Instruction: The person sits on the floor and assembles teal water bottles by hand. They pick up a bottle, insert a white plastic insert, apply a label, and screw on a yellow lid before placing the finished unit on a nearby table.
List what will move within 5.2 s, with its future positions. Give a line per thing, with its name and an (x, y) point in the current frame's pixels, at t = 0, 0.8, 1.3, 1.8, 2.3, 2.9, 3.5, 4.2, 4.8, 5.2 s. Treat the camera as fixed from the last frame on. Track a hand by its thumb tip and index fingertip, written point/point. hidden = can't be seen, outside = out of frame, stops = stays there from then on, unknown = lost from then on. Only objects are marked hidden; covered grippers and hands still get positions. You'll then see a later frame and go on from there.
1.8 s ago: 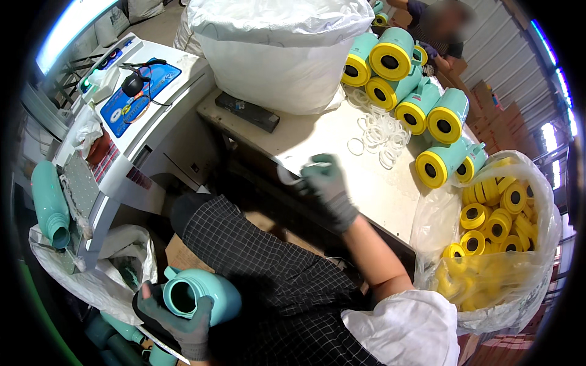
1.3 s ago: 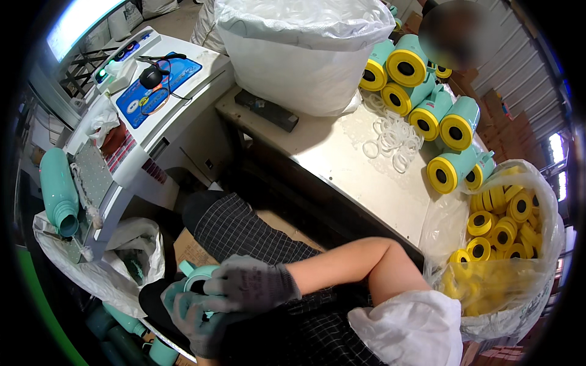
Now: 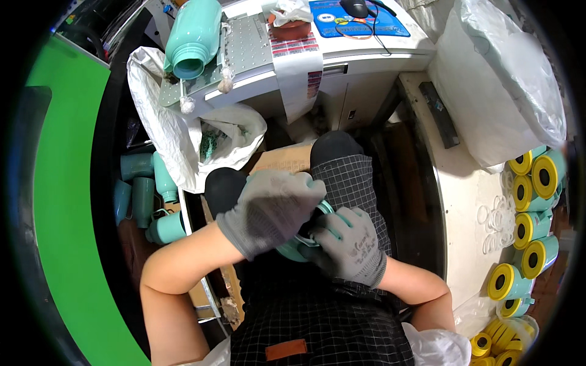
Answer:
teal bottle with handle: (307, 233) (310, 220) (310, 220) (310, 220) (312, 231) (278, 233) (344, 103) (186, 35) (191, 38) (191, 38)
teal bottle with handle: (193, 37) (193, 37) (193, 37) (193, 37) (193, 37) (193, 37) (188, 37) (225, 238) (224, 211) (249, 196)
red and white barcode label: hidden hidden (319, 87) (321, 92) (291, 149) (254, 224) (355, 40) hidden hidden hidden
left hand: (312, 208)/(315, 192) (290, 117)/(289, 112) (315, 87)/(307, 74) (311, 89)/(307, 84) (350, 256)/(353, 243) (248, 223)/(250, 228) (203, 82)/(200, 57) (194, 251)/(173, 224) (162, 230)/(169, 215) (175, 204)/(190, 191)
right hand: (311, 253)/(314, 235) (317, 79)/(312, 79) (320, 90)/(314, 87) (324, 94)/(319, 85) (378, 244)/(362, 232) (326, 280)/(332, 234) (424, 179)/(420, 125) (203, 76)/(180, 48) (220, 85)/(226, 60) (285, 184)/(282, 183)

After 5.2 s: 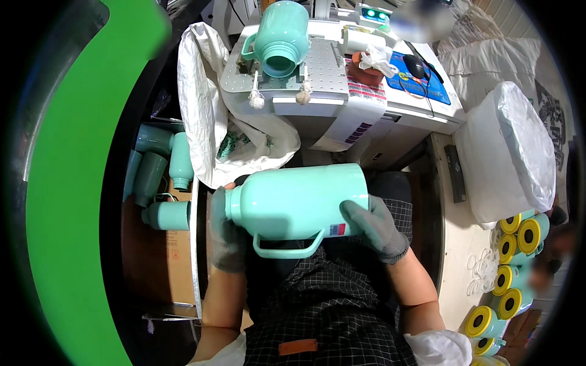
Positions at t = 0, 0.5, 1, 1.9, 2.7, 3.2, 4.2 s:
teal bottle with handle: (298, 203) (303, 207) (330, 224) (330, 220) (368, 230) (509, 276) hidden
yellow lid with black centre: hidden hidden hidden (458, 288) (428, 230) hidden hidden
left hand: (216, 189)/(231, 181) (224, 177)/(233, 153) (309, 175)/(309, 141) (256, 185)/(268, 178) (269, 206)/(281, 200) (397, 279)/(395, 203) (178, 215)/(173, 244)
right hand: (347, 201)/(336, 200) (353, 213)/(330, 213) (442, 353)/(447, 357) (467, 292)/(468, 286) (414, 249)/(413, 231) (484, 276)/(486, 269) (360, 207)/(358, 195)

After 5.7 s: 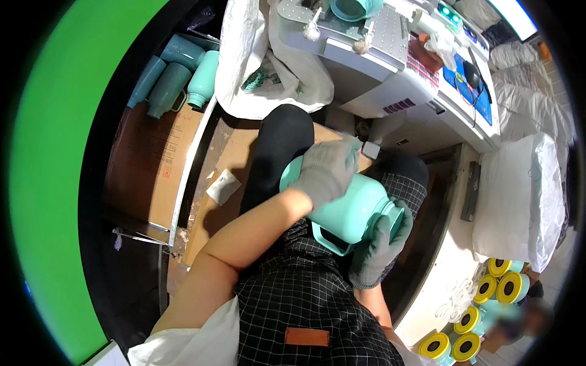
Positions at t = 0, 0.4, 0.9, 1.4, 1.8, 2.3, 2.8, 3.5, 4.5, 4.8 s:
teal bottle with handle: (343, 203) (343, 208) (338, 206) (340, 199) (346, 200) (353, 201) (368, 197) (378, 232) (352, 206) (374, 212)
teal plastic cross-shaped scrap: hidden hidden hidden hidden hidden hidden (403, 218) (366, 238) hidden hidden
left hand: (349, 160)/(353, 147) (342, 143)/(341, 129) (370, 151)/(389, 133) (314, 150)/(329, 133) (327, 153)/(340, 133) (331, 153)/(343, 136) (344, 158)/(347, 133) (348, 256)/(392, 224) (322, 243)/(359, 203) (349, 215)/(384, 182)
right hand: (382, 219)/(398, 203) (377, 229)/(401, 208) (366, 236)/(399, 212) (381, 226)/(401, 206) (385, 225)/(401, 208) (379, 231)/(402, 213) (384, 218)/(407, 202) (385, 266)/(387, 257) (358, 134)/(378, 114) (427, 244)/(429, 242)

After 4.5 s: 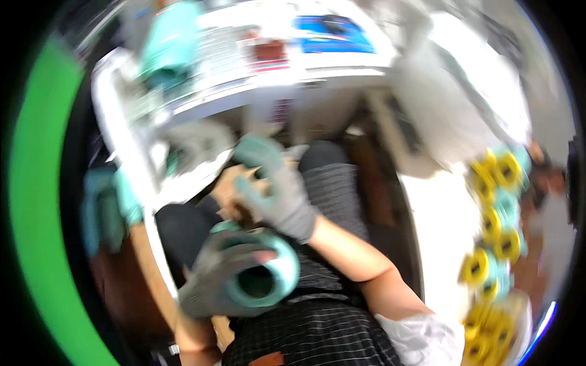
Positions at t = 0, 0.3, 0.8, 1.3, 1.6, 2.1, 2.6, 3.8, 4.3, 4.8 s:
teal bottle with handle: (261, 265) (291, 240) (316, 233) (290, 237) (290, 238) (289, 247) (298, 245) (298, 234) (298, 234) (296, 239)
white plastic ring insert: hidden hidden (391, 187) (305, 208) (301, 213) hidden hidden hidden hidden hidden
strip of label stickers: (273, 99) (273, 99) (273, 99) (273, 99) (273, 99) (273, 99) (273, 99) (279, 84) (278, 82) (264, 96)
left hand: (273, 295)/(272, 253) (290, 250)/(298, 203) (329, 250)/(317, 195) (302, 251)/(296, 231) (309, 249)/(301, 230) (294, 209)/(299, 199) (312, 205)/(312, 202) (285, 106)/(283, 93) (287, 115)/(283, 109) (361, 278)/(362, 268)
right hand: (244, 184)/(247, 153) (394, 209)/(395, 205) (411, 192)/(409, 183) (306, 253)/(313, 230) (303, 264)/(311, 237) (299, 249)/(305, 226) (314, 253)/(315, 235) (292, 117)/(287, 105) (295, 122)/(295, 105) (355, 265)/(346, 240)

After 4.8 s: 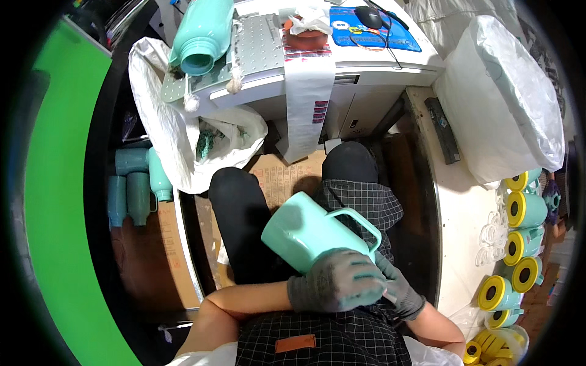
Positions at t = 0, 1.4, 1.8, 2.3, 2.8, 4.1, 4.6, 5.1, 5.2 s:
teal bottle with handle: (203, 33) (188, 31) (223, 278) (251, 261) (270, 236) (317, 242) (313, 251) (509, 232) (534, 204)
teal bottle with handle: (316, 240) (382, 98) (200, 32) (197, 28) (182, 43) stops
red and white barcode label: hidden hidden hidden hidden hidden (328, 214) (357, 248) hidden hidden
yellow lid with black centre: hidden hidden hidden hidden hidden (408, 268) (394, 218) (486, 225) (489, 226)
left hand: (373, 291)/(377, 282) (208, 65)/(220, 40) (258, 263)/(222, 224) (232, 244)/(226, 209) (229, 198)/(231, 175) (248, 210)/(262, 206) (225, 230)/(226, 217) (368, 313)/(398, 287) (373, 299)/(402, 263)
right hand: (371, 275)/(368, 247) (424, 177)/(453, 127) (228, 83)/(200, 43) (190, 80)/(175, 56) (474, 275)/(489, 277) (371, 251)/(393, 215) (379, 220)/(378, 198) (483, 226)/(484, 214) (504, 217)/(509, 208)

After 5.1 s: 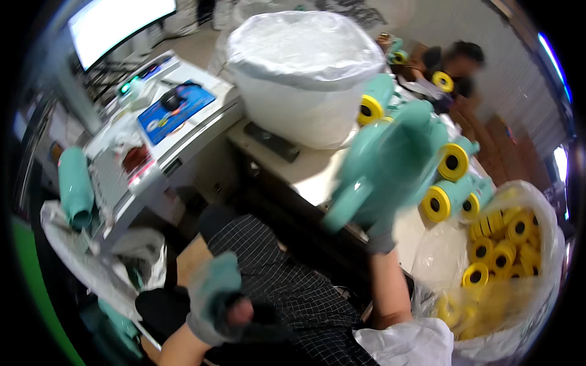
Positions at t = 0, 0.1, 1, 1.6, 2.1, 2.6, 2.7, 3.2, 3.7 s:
teal bottle with handle: (389, 169) (405, 126) hidden hidden (424, 100) stops
teal bottle with handle: (119, 318) (119, 318) (119, 303) (104, 318) (205, 313) (173, 331) (167, 344) (175, 327) (182, 318)
yellow lid with black centre: (369, 182) (379, 178) hidden hidden (416, 113) stops
left hand: (285, 317)/(268, 285) (283, 305)/(258, 267) (128, 327)/(130, 321) (143, 348)/(129, 351) (270, 308)/(232, 262) (217, 338)/(177, 304) (184, 349)/(149, 324) outside (186, 358)/(172, 351)
right hand: (374, 183)/(369, 174) (392, 160)/(394, 149) (260, 207)/(259, 187) (199, 289)/(179, 263) (264, 297)/(258, 294) (248, 276)/(237, 263) (192, 278)/(163, 256) (185, 264)/(182, 270) (201, 273)/(208, 272)

